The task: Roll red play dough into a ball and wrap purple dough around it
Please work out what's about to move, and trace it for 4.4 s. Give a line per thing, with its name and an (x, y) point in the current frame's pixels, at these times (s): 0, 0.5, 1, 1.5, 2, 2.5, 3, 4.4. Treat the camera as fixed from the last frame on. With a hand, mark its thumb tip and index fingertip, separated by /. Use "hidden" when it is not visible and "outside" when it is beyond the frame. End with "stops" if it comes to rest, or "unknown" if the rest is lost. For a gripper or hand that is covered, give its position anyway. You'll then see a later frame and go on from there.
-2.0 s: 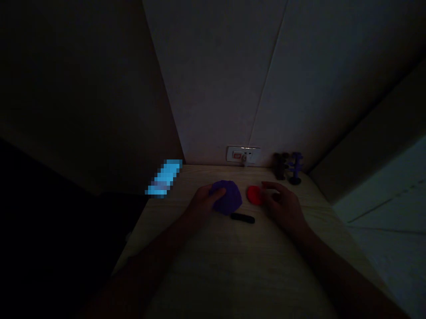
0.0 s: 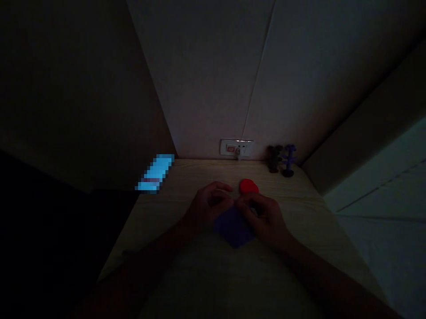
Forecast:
purple play dough: (234, 227) (237, 226) (234, 217) (230, 216) (233, 219) (230, 218) (232, 213) (235, 217)
left hand: (236, 203)/(233, 195) (236, 204)/(235, 203) (231, 197)/(228, 200) (232, 199)/(230, 198) (234, 201)/(233, 200) (235, 201)/(236, 198) (230, 195)/(230, 195) (232, 196)/(231, 201)

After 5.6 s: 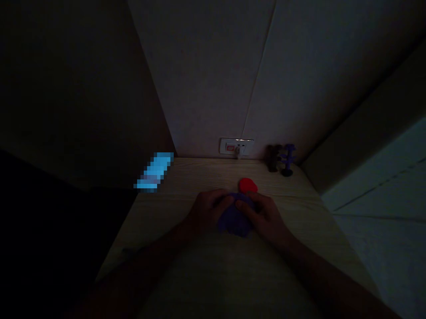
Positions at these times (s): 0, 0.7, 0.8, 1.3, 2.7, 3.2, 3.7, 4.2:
purple play dough: (235, 215) (236, 210) (236, 208) (234, 203) (234, 206) (233, 202) (234, 201) (236, 197)
left hand: (234, 198)/(229, 208) (233, 194)/(230, 202) (232, 194)/(228, 207) (227, 188)/(225, 206) (230, 191)/(231, 201) (223, 184)/(226, 200) (236, 195)/(229, 202) (235, 196)/(231, 204)
right hand: (234, 202)/(238, 212) (236, 199)/(238, 208) (238, 197)/(239, 207) (239, 195)/(241, 209) (237, 199)/(238, 218) (244, 194)/(242, 221) (239, 200)/(238, 214) (235, 200)/(238, 206)

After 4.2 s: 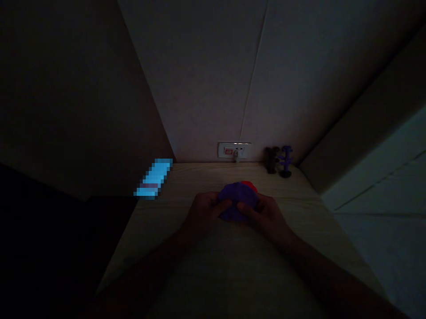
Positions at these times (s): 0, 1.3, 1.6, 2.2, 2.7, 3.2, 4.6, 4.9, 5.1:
purple play dough: (237, 201) (234, 195) (236, 197) (243, 195) (240, 191) (240, 188) (232, 201) stops
red play dough: (250, 186) (250, 186) (250, 186) hidden hidden hidden (232, 196) (232, 198) (232, 199)
left hand: (236, 201)/(233, 209) (230, 195)/(230, 206) (239, 204)/(235, 207) (242, 209)/(240, 214) (235, 200)/(234, 209) (233, 196)/(234, 202) (232, 194)/(232, 188) (234, 197)/(233, 189) (234, 198)/(233, 189)
right hand: (236, 205)/(239, 211) (247, 193)/(242, 215) (237, 209)/(239, 214) (236, 210)/(241, 215) (239, 208)/(242, 212) (244, 205)/(245, 206) (233, 209)/(231, 193) (235, 211)/(231, 197) (234, 213)/(229, 197)

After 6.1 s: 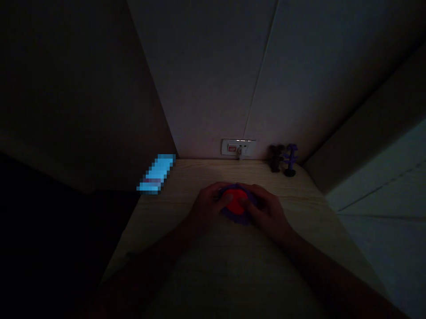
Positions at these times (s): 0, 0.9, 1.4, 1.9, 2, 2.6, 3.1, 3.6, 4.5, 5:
purple play dough: (238, 204) (235, 204) (237, 204) (237, 207) (237, 208) (230, 191) (225, 187) (228, 191) (236, 209) (233, 207)
red play dough: (236, 201) (233, 201) (234, 203) (237, 206) (237, 206) (228, 191) (223, 186) (226, 190) (235, 206) (232, 205)
small black stick: (246, 213) (246, 213) (246, 213) (246, 213) (246, 213) (222, 242) (249, 198) (250, 195) hidden hidden
left hand: (236, 194)/(234, 187) (232, 191)/(233, 186) (231, 189)/(233, 186) (234, 196)/(236, 187) (234, 197)/(236, 187) (223, 185)/(223, 177) (217, 180)/(216, 175) (221, 182)/(221, 177) (234, 195)/(235, 190) (233, 193)/(234, 189)
right hand: (239, 199)/(235, 187) (238, 200)/(237, 187) (241, 197)/(242, 178) (244, 198)/(236, 191) (244, 199)/(235, 192) (226, 244)/(225, 222) (250, 205)/(251, 206) (247, 197)/(250, 192) (240, 199)/(232, 191) (238, 201)/(232, 187)

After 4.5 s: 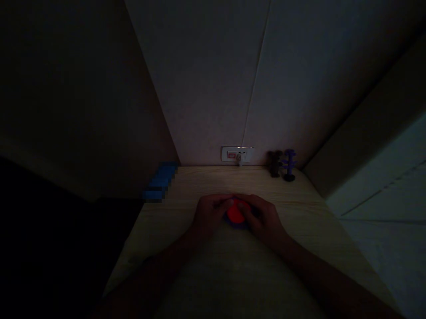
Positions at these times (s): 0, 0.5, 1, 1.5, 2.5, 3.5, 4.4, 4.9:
purple play dough: (236, 214) (234, 212) (237, 217) (237, 219) (232, 213) (241, 207) (243, 203) (245, 209)
red play dough: (236, 212) (233, 210) (236, 214) (236, 215) (232, 211) (241, 207) (242, 203) (245, 210)
left hand: (234, 200)/(235, 196) (233, 199)/(235, 194) (231, 199)/(232, 203) (232, 201)/(235, 203) (231, 195)/(224, 199) (232, 197)/(230, 192) (235, 200)/(233, 187) (242, 213)/(238, 196)
right hand: (240, 205)/(233, 197) (238, 206)/(232, 193) (191, 182)/(182, 169) (190, 174)/(179, 158) (235, 208)/(226, 192) (256, 195)/(241, 183) (250, 193)/(244, 184) (244, 199)/(240, 193)

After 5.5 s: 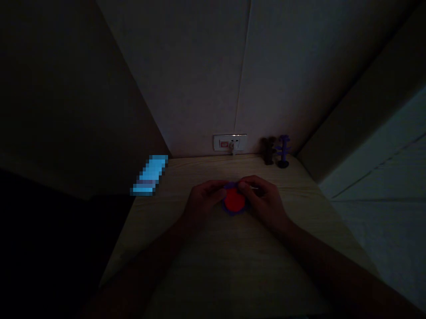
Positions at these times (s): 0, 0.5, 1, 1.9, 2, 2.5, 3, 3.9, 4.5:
purple play dough: (234, 198) (235, 197) (236, 197) (233, 210) (234, 209) (235, 206) (235, 203) (234, 205) (233, 206)
red play dough: (234, 199) (234, 198) (236, 197) (232, 209) (233, 208) (234, 206) (235, 203) (234, 206) (233, 208)
left hand: (228, 191)/(227, 182) (230, 193)/(231, 184) (231, 195)/(231, 184) (231, 197)/(233, 192) stops
right hand: (238, 186)/(235, 184) (237, 186)/(236, 183) (240, 186)/(234, 181) (238, 197)/(225, 193) (238, 197)/(225, 193) (240, 194)/(227, 190) (241, 192)/(229, 187) (239, 197)/(227, 186) (233, 196)/(226, 191)

